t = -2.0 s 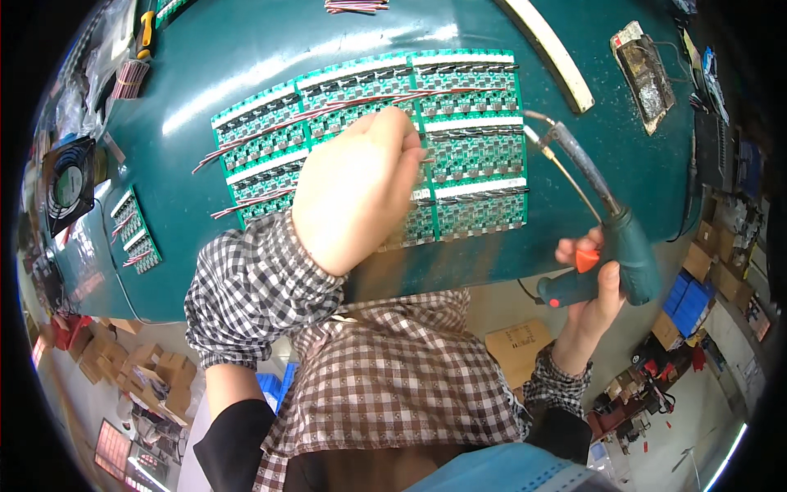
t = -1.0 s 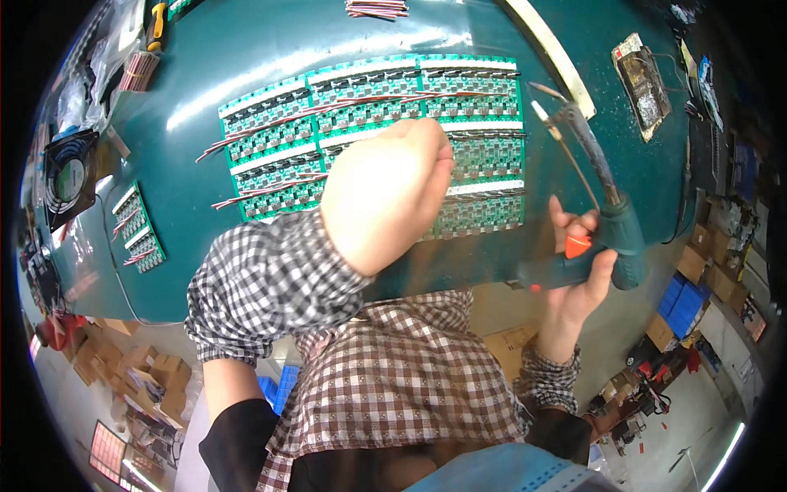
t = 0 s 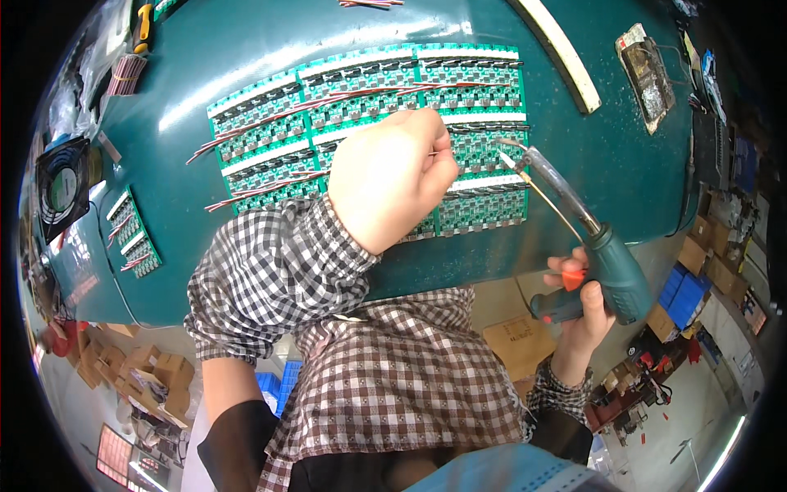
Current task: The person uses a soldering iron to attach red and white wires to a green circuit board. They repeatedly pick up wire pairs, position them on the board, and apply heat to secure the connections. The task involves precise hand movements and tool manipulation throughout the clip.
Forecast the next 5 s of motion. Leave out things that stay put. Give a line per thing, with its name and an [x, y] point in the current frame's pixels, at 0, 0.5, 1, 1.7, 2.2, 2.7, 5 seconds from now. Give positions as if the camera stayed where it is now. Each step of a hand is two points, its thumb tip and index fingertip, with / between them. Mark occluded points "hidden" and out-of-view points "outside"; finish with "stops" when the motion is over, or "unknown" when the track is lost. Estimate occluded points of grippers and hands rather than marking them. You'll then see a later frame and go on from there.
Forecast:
green soldering gun: [605, 248] [587, 246] [579, 246] [572, 249] stops
right hand: [588, 285]/[578, 248] [563, 283]/[564, 252] [556, 286]/[556, 249] [548, 285]/[555, 251] [532, 288]/[567, 245] [550, 287]/[557, 254] [535, 289]/[559, 253]

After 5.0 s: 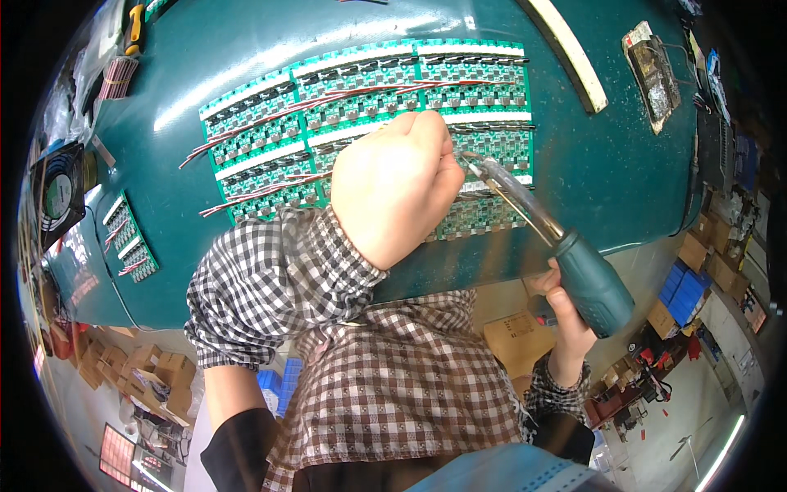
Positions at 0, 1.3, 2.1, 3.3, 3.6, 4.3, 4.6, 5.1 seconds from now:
green soldering gun: [575, 255] [578, 254] [578, 257] [575, 257] [576, 258] [578, 258] [602, 252] [609, 244]
right hand: [537, 292]/[563, 256] [542, 295]/[559, 259] [541, 295]/[563, 255] [534, 296]/[569, 253] [541, 295]/[560, 259] [551, 293]/[558, 259] [582, 288]/[575, 255] [605, 276]/[582, 245]

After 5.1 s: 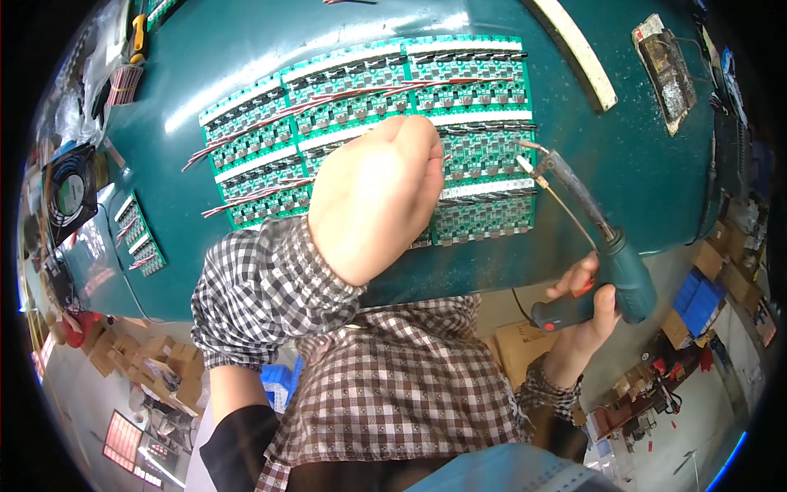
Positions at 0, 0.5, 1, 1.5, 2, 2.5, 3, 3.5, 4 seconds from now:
green soldering gun: [617, 253] [618, 258] [722, 200] [648, 266] [606, 272] [624, 268] [618, 260] [598, 259] [590, 266]
left hand: [428, 165]/[425, 156] [434, 165]/[432, 156] [439, 168]/[431, 158] [524, 195]/[521, 167] [510, 166]/[522, 166] [453, 163]/[447, 133] [424, 164]/[417, 156] [427, 159]/[426, 153] [428, 161]/[428, 155]
right hand: [611, 288]/[590, 253] [610, 295]/[591, 259] [703, 228]/[704, 217] [646, 299]/[614, 265] [606, 310]/[568, 276] [627, 296]/[590, 266] [599, 299]/[595, 257] [571, 301]/[574, 261] [559, 309]/[568, 265]

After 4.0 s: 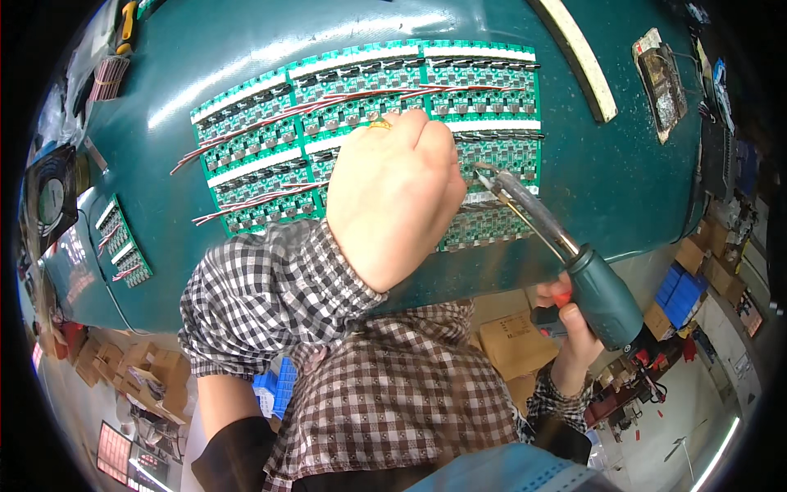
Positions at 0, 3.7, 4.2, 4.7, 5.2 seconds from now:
right hand: [561, 310]/[566, 268] [556, 310]/[567, 273] [560, 305]/[557, 286] [559, 306]/[558, 282] [558, 309]/[565, 272]

